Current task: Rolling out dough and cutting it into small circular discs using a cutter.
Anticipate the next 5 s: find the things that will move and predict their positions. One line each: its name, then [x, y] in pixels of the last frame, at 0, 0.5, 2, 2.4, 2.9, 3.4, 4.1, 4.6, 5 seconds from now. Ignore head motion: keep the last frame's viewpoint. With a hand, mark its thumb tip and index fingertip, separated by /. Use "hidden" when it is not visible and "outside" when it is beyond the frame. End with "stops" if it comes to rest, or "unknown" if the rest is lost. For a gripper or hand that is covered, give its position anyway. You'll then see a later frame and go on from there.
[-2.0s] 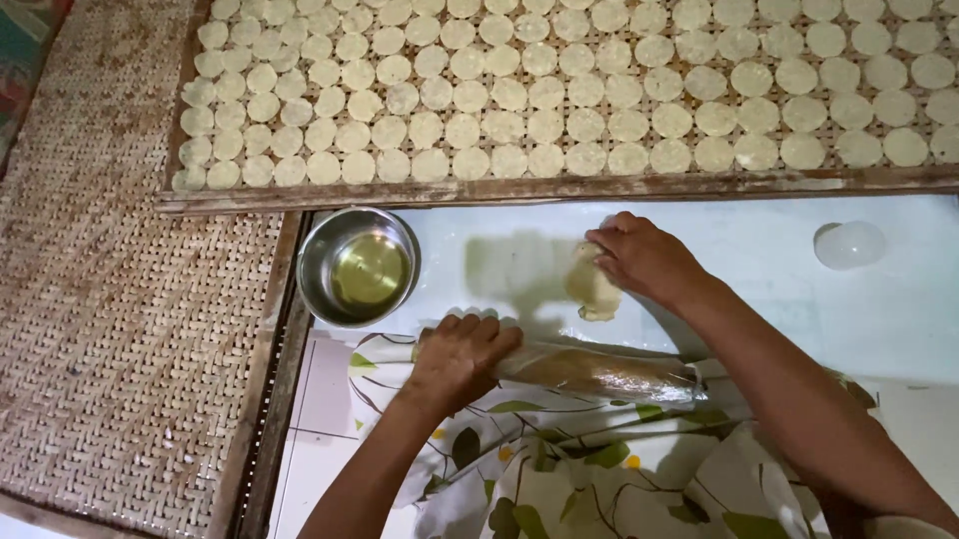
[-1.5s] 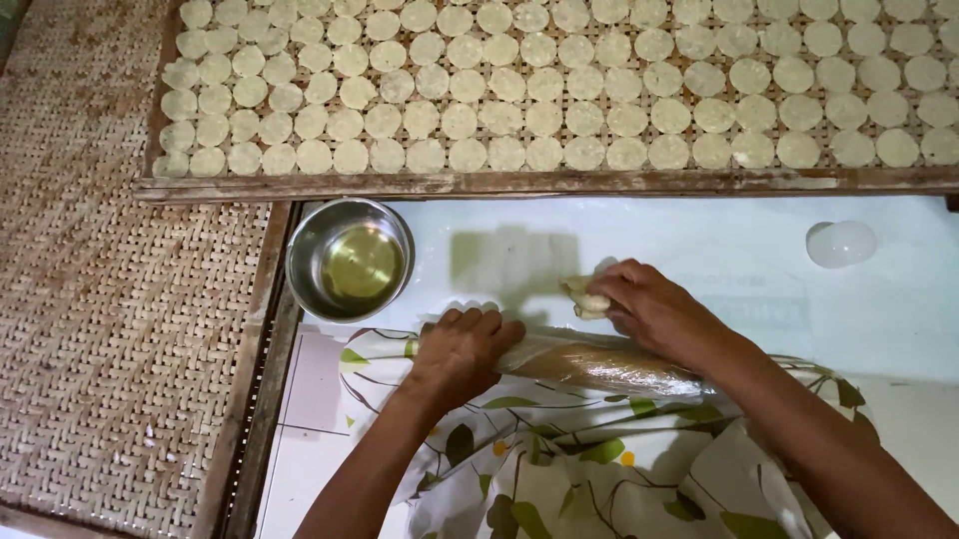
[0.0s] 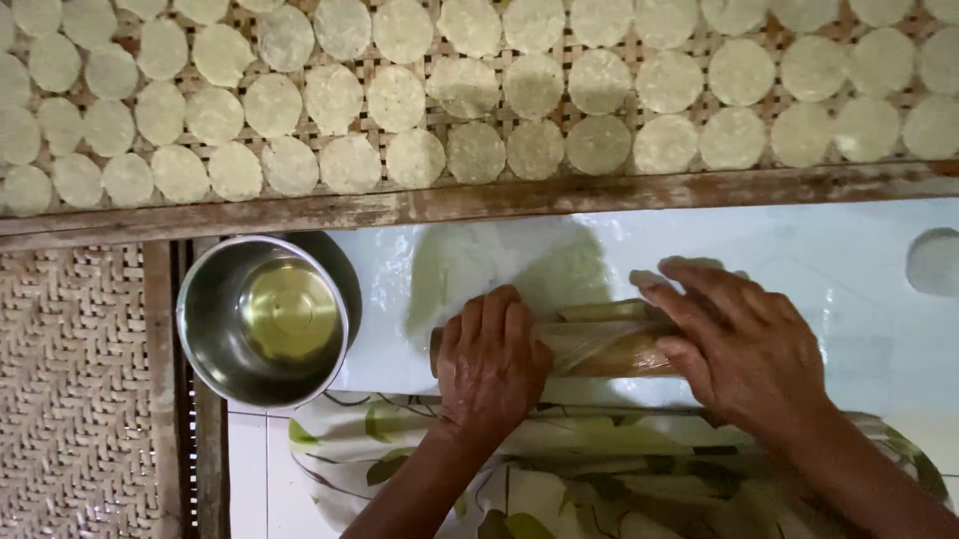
plastic-wrapped wooden rolling pin: [596, 347] [599, 323] [608, 356] [601, 347] [593, 314] [594, 266] [599, 307] [603, 312] [606, 311]
left hand: [530, 335]/[520, 305] [519, 285]/[518, 282] [552, 364]/[525, 312] [549, 356]/[522, 310] [537, 271]/[549, 218] [557, 210]/[568, 141] [577, 293]/[540, 218] [585, 311]/[542, 240] [583, 322]/[543, 252]
right hand: [657, 341]/[650, 273] [689, 271]/[676, 246] [674, 367]/[706, 297] [670, 372]/[687, 306] [661, 288]/[666, 228] [664, 216]/[672, 139] [667, 280]/[686, 213] [683, 293]/[697, 228] [687, 305]/[702, 245]

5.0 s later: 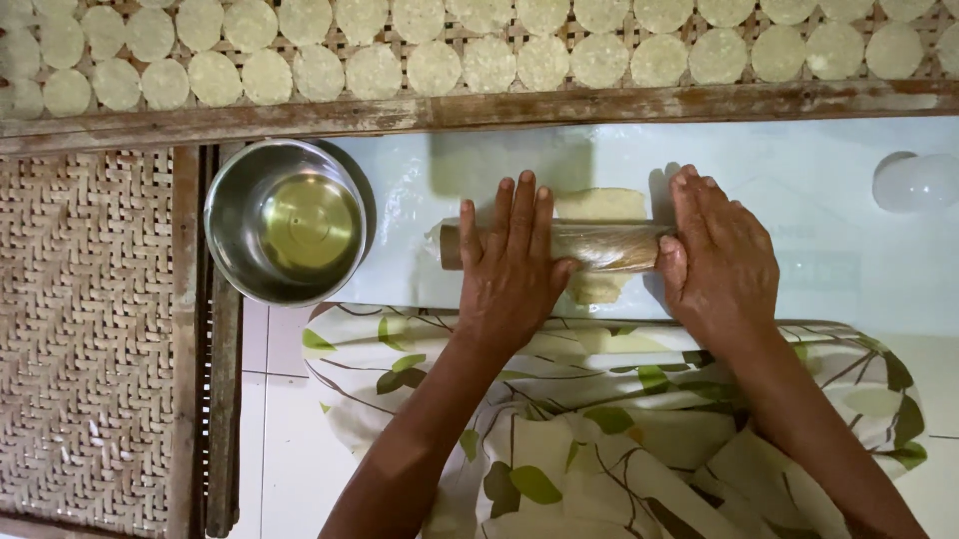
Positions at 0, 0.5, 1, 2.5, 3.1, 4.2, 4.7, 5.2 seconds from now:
plastic-wrapped wooden rolling pin: [595, 246] [593, 246] [594, 229] [587, 199] [585, 213] [587, 254] [592, 269] [587, 275]
left hand: [574, 259]/[539, 191] [557, 282]/[544, 214] [550, 196]/[525, 133] [564, 129]/[555, 58] [516, 177]/[562, 106] [542, 190]/[544, 126] [544, 220]/[533, 150] [536, 234]/[533, 170]
right hand: [667, 236]/[681, 180] [657, 257]/[679, 195] [655, 219]/[672, 161] [659, 127]/[672, 70] [647, 171]/[661, 110] [644, 192]/[667, 128] [651, 221]/[678, 157] [647, 242]/[672, 181]

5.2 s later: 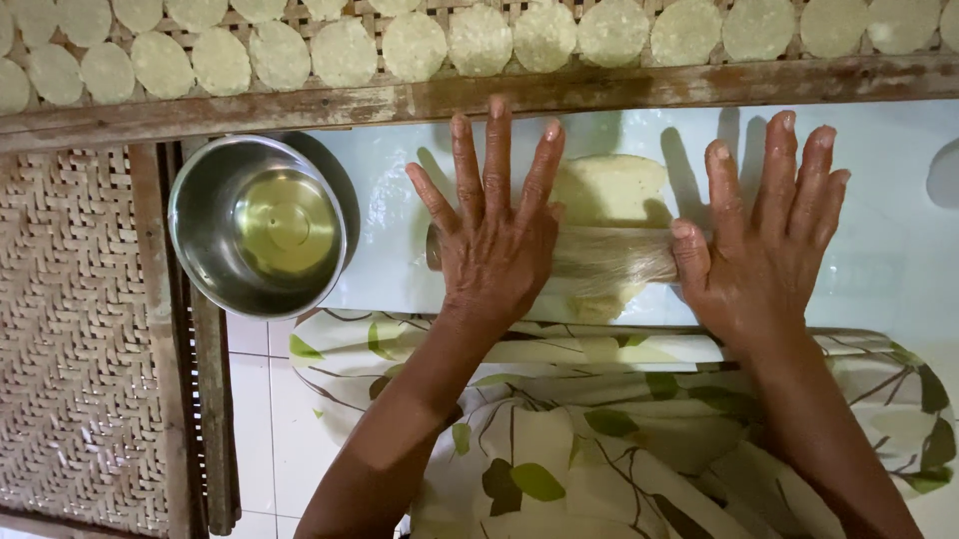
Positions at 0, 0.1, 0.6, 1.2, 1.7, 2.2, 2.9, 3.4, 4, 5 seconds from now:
plastic-wrapped wooden rolling pin: [607, 253] [605, 253] [602, 263] [595, 269] [586, 202] [586, 142] [590, 218] [573, 267] [560, 246] [558, 160]
left hand: [548, 202]/[547, 128] [545, 207]/[549, 130] [541, 230]/[549, 157] [557, 272]/[523, 201] [548, 125]/[541, 51] [517, 37]/outside [574, 222]/[542, 162] [534, 292]/[513, 249] [514, 244]/[498, 229] [429, 74]/outside
right hand: [680, 216]/[718, 143] [679, 218]/[717, 147] [683, 239]/[716, 173] [667, 267]/[700, 197] [664, 121]/[697, 38] [651, 22]/outside [630, 245]/[649, 162] [636, 290]/[624, 226] [608, 250]/[614, 188] [614, 53]/outside

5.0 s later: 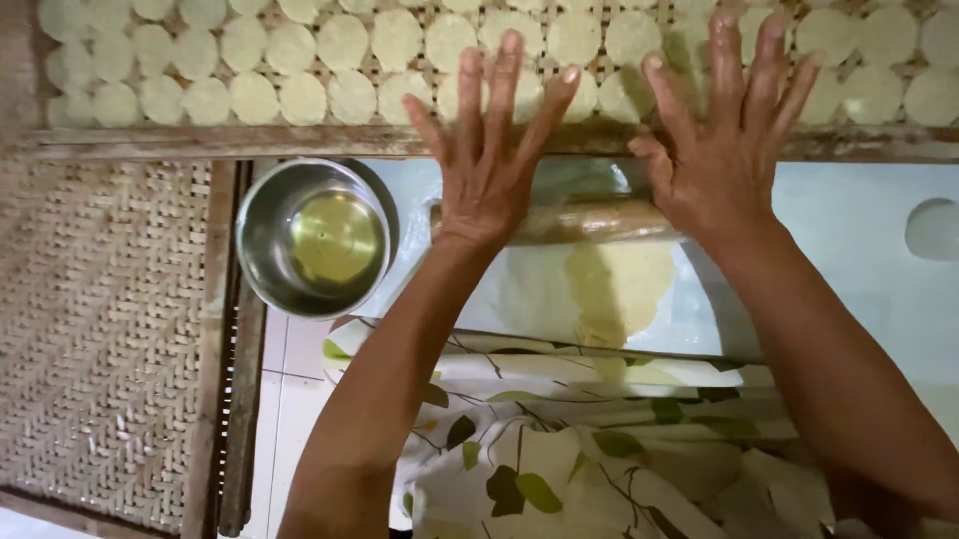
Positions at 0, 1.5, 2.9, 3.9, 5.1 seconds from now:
plastic-wrapped wooden rolling pin: [587, 222] [587, 272] [610, 229] [628, 225] [600, 203]
left hand: [471, 140]/[571, 73] [550, 244]/[527, 229] [553, 147]/[609, 93] [601, 177]/[617, 108] [533, 219]/[522, 174]
right hand: [643, 129]/[642, 62] [632, 318]/[635, 256] [720, 182]/[719, 193] [702, 198]/[733, 128] [692, 208]/[691, 165]

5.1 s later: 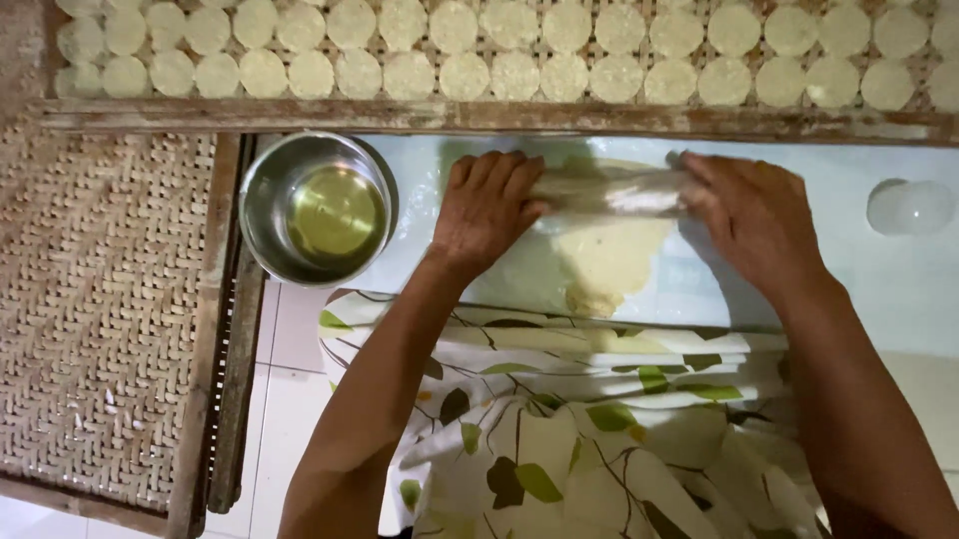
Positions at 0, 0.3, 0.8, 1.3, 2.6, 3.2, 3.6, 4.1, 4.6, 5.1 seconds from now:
plastic-wrapped wooden rolling pin: [607, 192] [616, 204] [618, 241] [616, 245] [626, 194] [624, 205] [623, 205] [624, 250] [631, 267] [609, 309]
left hand: [546, 206]/[537, 165] [545, 188]/[533, 170] [543, 264]/[532, 215] [565, 236]/[528, 182] [586, 198]/[614, 143] [571, 242]/[615, 202] [604, 128]/[612, 57] [600, 245]/[566, 178] [567, 276]/[580, 225] [534, 373]/[551, 306]
right hand: [689, 194]/[687, 159] [707, 181]/[709, 155] [703, 264]/[727, 215] [709, 241]/[731, 189] [659, 187]/[672, 132] [658, 239]/[668, 180] [727, 125]/[765, 55] [695, 236]/[717, 177] [688, 298]/[701, 232] [682, 290]/[661, 254]

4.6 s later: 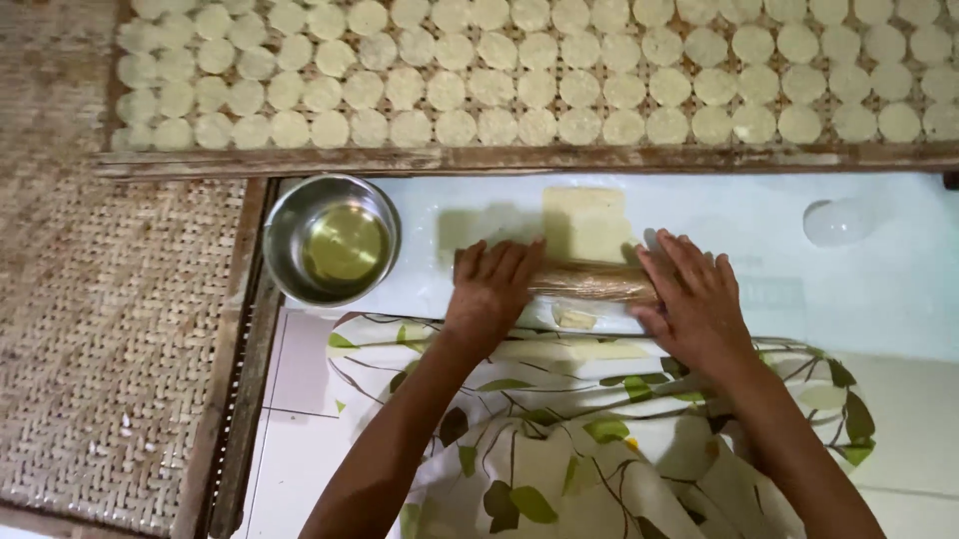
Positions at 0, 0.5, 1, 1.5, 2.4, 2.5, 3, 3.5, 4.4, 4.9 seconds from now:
plastic-wrapped wooden rolling pin: [584, 280] [567, 315] [493, 295] [458, 266] [460, 272] [459, 264] [452, 266] [583, 257] [583, 237] [583, 236]
small translucent plastic cutter cup: [839, 222] [839, 222] [839, 222] [839, 222] [828, 245] [825, 247] [800, 260] [801, 271] stops
left hand: [532, 291]/[538, 242] [501, 373]/[518, 315] [454, 369]/[456, 303] [427, 352]/[416, 290] [437, 344]/[440, 295] [434, 341]/[446, 298] [440, 353]/[434, 295] [551, 260]/[580, 239] [545, 269]/[556, 237] [587, 173]/[580, 117]
right hand: [635, 307]/[640, 249] [630, 300]/[606, 265] [557, 265]/[531, 233] [708, 254]/[708, 192] [837, 268]/[845, 224] [825, 272]/[839, 228] [790, 273]/[803, 222] [648, 276]/[629, 226] [656, 266]/[647, 225] [640, 187]/[647, 138]

